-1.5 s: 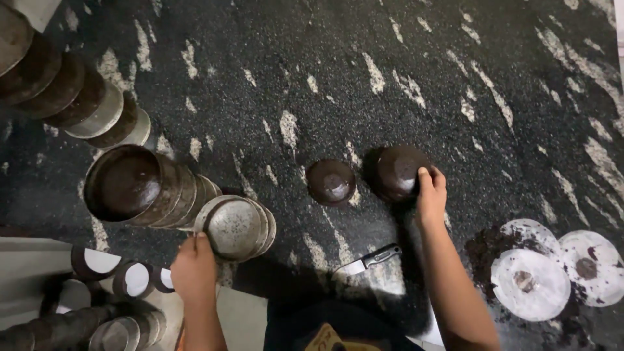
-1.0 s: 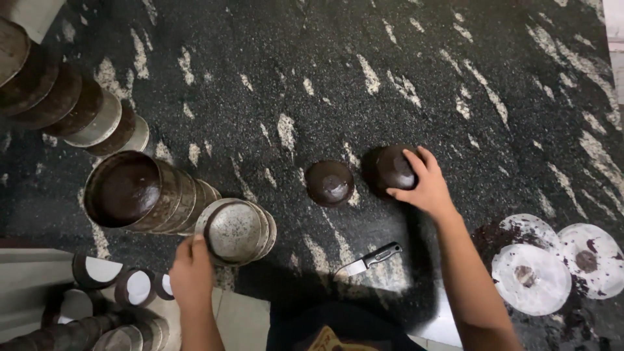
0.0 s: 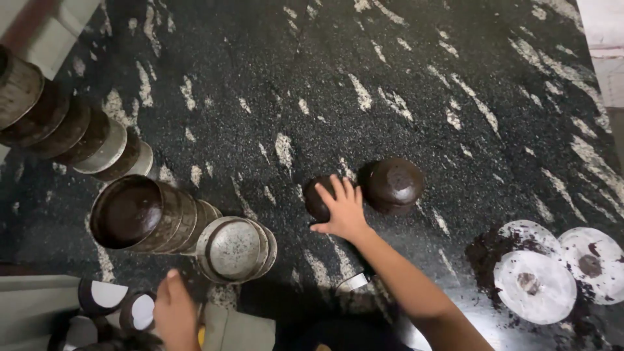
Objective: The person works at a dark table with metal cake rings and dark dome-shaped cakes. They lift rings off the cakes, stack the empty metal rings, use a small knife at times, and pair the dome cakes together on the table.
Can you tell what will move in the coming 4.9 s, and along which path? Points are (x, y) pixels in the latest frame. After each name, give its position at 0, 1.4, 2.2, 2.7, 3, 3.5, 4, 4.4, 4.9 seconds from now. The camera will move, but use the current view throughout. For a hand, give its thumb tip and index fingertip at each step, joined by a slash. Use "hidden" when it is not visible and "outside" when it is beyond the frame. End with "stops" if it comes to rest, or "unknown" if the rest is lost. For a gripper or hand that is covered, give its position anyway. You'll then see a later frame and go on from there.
small black-handled knife: (355, 283) (355, 283) (355, 283) (363, 256) (363, 252) (370, 249) (349, 236) (343, 255) (352, 241)
dome-shaped chocolate cake: (326, 198) (399, 166) stops
dome-shaped chocolate cake: (128, 213) (128, 213) (127, 207) (69, 206) (253, 203) (332, 227) hidden hidden hidden
dark round cake tin: (133, 213) (133, 213) (130, 209) (84, 204) (248, 204) (324, 222) (334, 237) (323, 254) (326, 251)
left hand: (172, 274)/(174, 276) (140, 286)/(149, 285) (115, 238)/(138, 242) (79, 249)/(101, 234) (219, 222)/(186, 193) (331, 224)/(319, 197) (341, 262)/(334, 224) (334, 270)/(316, 237) (332, 279)/(320, 251)
right hand: (315, 229)/(319, 185) (392, 195)/(393, 154) (366, 258)/(359, 237) (375, 277)/(373, 257) (374, 267)/(372, 247) (383, 258)/(381, 243) (370, 236)/(370, 224) (362, 249)/(362, 246) (365, 236)/(364, 237)

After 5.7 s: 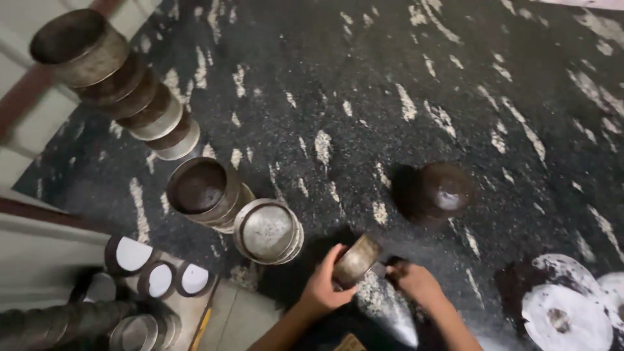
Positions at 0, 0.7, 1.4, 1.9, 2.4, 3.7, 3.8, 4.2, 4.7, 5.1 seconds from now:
small black-handled knife: (386, 265) (392, 269) (399, 273) stops
dome-shaped chocolate cake: (446, 188) (446, 188) (446, 188) (446, 188) (437, 180) (369, 205) (372, 207) (445, 179) (455, 179) (456, 182)
dome-shaped chocolate cake: hidden hidden (379, 234) (367, 213) (369, 211) (367, 224) (371, 225) (439, 202) (448, 201) (448, 203)
dark round cake tin: (356, 260) (384, 255) (304, 217) (256, 218) (251, 215) (257, 223) stops
left hand: (353, 290)/(338, 244) (377, 315)/(374, 259) (272, 233)/(289, 209) (230, 234)/(231, 208) (217, 217)/(214, 219) (352, 197)/(342, 193) (359, 200)/(345, 195) (424, 173)/(412, 161) (444, 169)/(426, 163) (449, 187)/(420, 171)
right hand: (390, 269)/(395, 269) (397, 256)/(386, 222) (404, 235)/(390, 208) (377, 228)/(393, 204) (414, 196)/(449, 162) (388, 209)/(394, 201) (389, 208)/(395, 202) (464, 185)/(477, 171) (475, 185)/(474, 175) (485, 183)/(487, 173)

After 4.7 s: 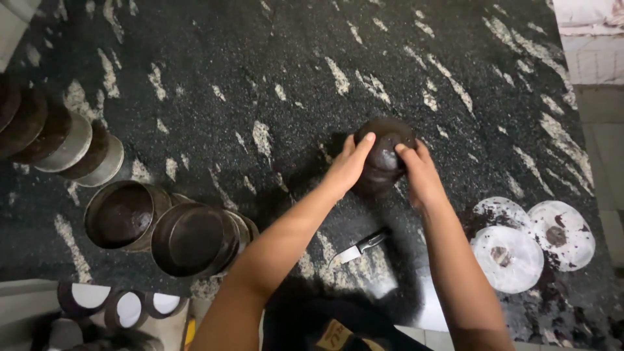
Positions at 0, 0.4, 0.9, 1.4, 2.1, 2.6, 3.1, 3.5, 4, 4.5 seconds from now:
small black-handled knife: (359, 248) (359, 248) (359, 248) (359, 248) (359, 248) (359, 248) (351, 250) (350, 265) (257, 257) (350, 242)
stack of empty metal tins: (240, 239) (240, 239) (240, 239) (240, 239) (240, 239) (240, 239) (240, 239) (235, 237) (237, 181) (232, 153)
dark round cake tin: (193, 240) (193, 240) (193, 240) (193, 240) (193, 240) (193, 240) (193, 240) (191, 224) (202, 163) (200, 128)
left hand: (369, 137)/(356, 134) (378, 154)/(353, 143) (366, 142)/(347, 139) (333, 198)/(332, 191) (306, 249)/(308, 246) (257, 277)/(260, 274) (178, 255)/(203, 251) (205, 247)/(242, 245) (213, 198)/(246, 194) (223, 253)/(236, 249)
right hand: (401, 148)/(402, 137) (410, 143)/(413, 132) (409, 155)/(416, 142) (426, 187)/(428, 177) (373, 177)/(411, 140) (391, 198)/(404, 178) (362, 251)/(359, 231) (356, 271)/(366, 269) (264, 280)/(273, 265) (344, 257)/(359, 251)

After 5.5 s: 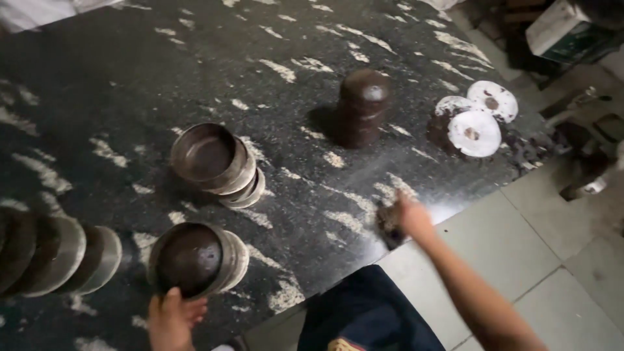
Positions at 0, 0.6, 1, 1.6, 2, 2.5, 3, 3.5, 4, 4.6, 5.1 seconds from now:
small black-handled knife: (399, 198) (466, 161) (447, 170) (533, 162) (516, 213) (444, 165) (410, 185) (406, 174) (401, 192) (401, 201) (419, 189)
dome-shaped chocolate cake: (187, 259) (173, 258) (189, 247) (217, 228) (392, 177) (397, 167) hidden hidden hidden hidden hidden
round metal cake tin: (190, 259) (189, 256) (210, 242) (251, 214) (418, 160) (414, 156) (413, 185) (394, 181) (396, 194) (382, 205) (410, 171)
left hand: (173, 288)/(177, 288) (149, 289)/(162, 295) unknown
right hand: (394, 212)/(398, 199) (459, 181)/(461, 161) (449, 197)/(443, 178) (520, 174)/(516, 179) (505, 221)/(500, 232) (437, 187)/(433, 172) (400, 191)/(396, 190) (396, 188)/(393, 177) (392, 207)/(389, 199) (397, 205)/(395, 200) (409, 171)/(370, 160)

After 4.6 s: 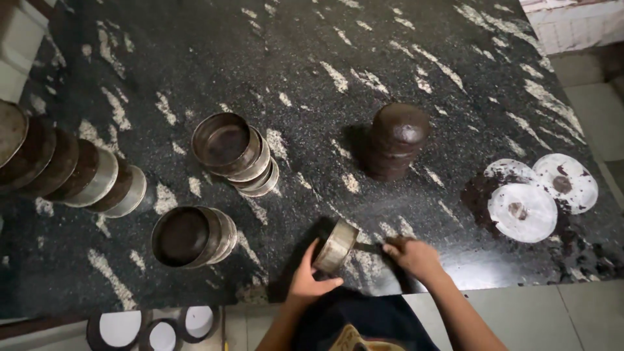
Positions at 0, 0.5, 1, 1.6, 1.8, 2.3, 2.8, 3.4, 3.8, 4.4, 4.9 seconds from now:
small black-handled knife: (374, 249) (378, 247) (383, 245) (383, 245) (373, 245) (373, 255) (457, 226) (425, 253) (407, 239) (390, 230) (374, 242)
dome-shaped chocolate cake: (181, 236) (181, 236) (181, 236) (181, 236) (181, 236) (165, 238) (284, 220) (370, 222) hidden hidden hidden
round metal cake tin: (335, 247) (349, 230) (338, 240) (261, 245) stops
round metal cake tin: (185, 236) (185, 236) (185, 236) (185, 236) (185, 236) (174, 238) (282, 222) (366, 216) (371, 235) (362, 229) (345, 241)
left hand: (338, 278)/(318, 238) (333, 251)/(324, 215) (359, 279)/(347, 239) (230, 256)/(245, 248) (192, 274)/(202, 264) (163, 266)/(179, 257) (262, 239)/(244, 226) (374, 222)/(366, 198) (375, 256)/(377, 224) (369, 246)/(366, 211) (356, 257)/(340, 222)
right hand: (382, 249)/(386, 242) (389, 223)/(363, 195) (367, 257)/(350, 219) (349, 183)/(358, 170) (377, 229)/(382, 211) (387, 275)/(381, 257) (452, 244)/(454, 238) (419, 263)/(422, 244) (403, 241)/(406, 231) (391, 239)/(395, 226) (374, 254)/(376, 241)

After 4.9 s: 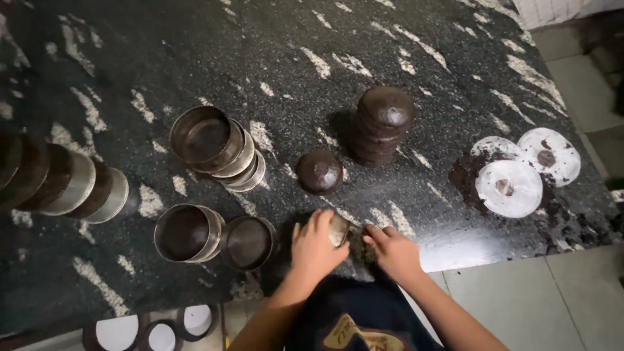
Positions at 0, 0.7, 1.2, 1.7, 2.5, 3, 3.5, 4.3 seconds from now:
small black-handled knife: (361, 229) (359, 229) (367, 234) (395, 220) (395, 220) (395, 220) (395, 220) (416, 223)
dome-shaped chocolate cake: hidden hidden hidden hidden hidden (344, 213) (314, 153) (319, 161)
round metal cake tin: (334, 229) (338, 226) (325, 241) (336, 221) (340, 241) (241, 237) (251, 238) (247, 246)
left hand: (346, 245)/(328, 211) (350, 239)/(326, 206) (328, 269)/(307, 232) (319, 237)/(313, 213) (355, 290)/(344, 254) (204, 264)/(225, 233) (222, 248)/(215, 240) (184, 249)/(192, 252)
right hand: (365, 240)/(366, 226) (365, 239)/(367, 225) (377, 232)/(386, 227) (360, 221)/(348, 191) (361, 225)/(337, 222) (359, 190)/(337, 194) (303, 179)/(305, 138) (421, 233)/(421, 215)

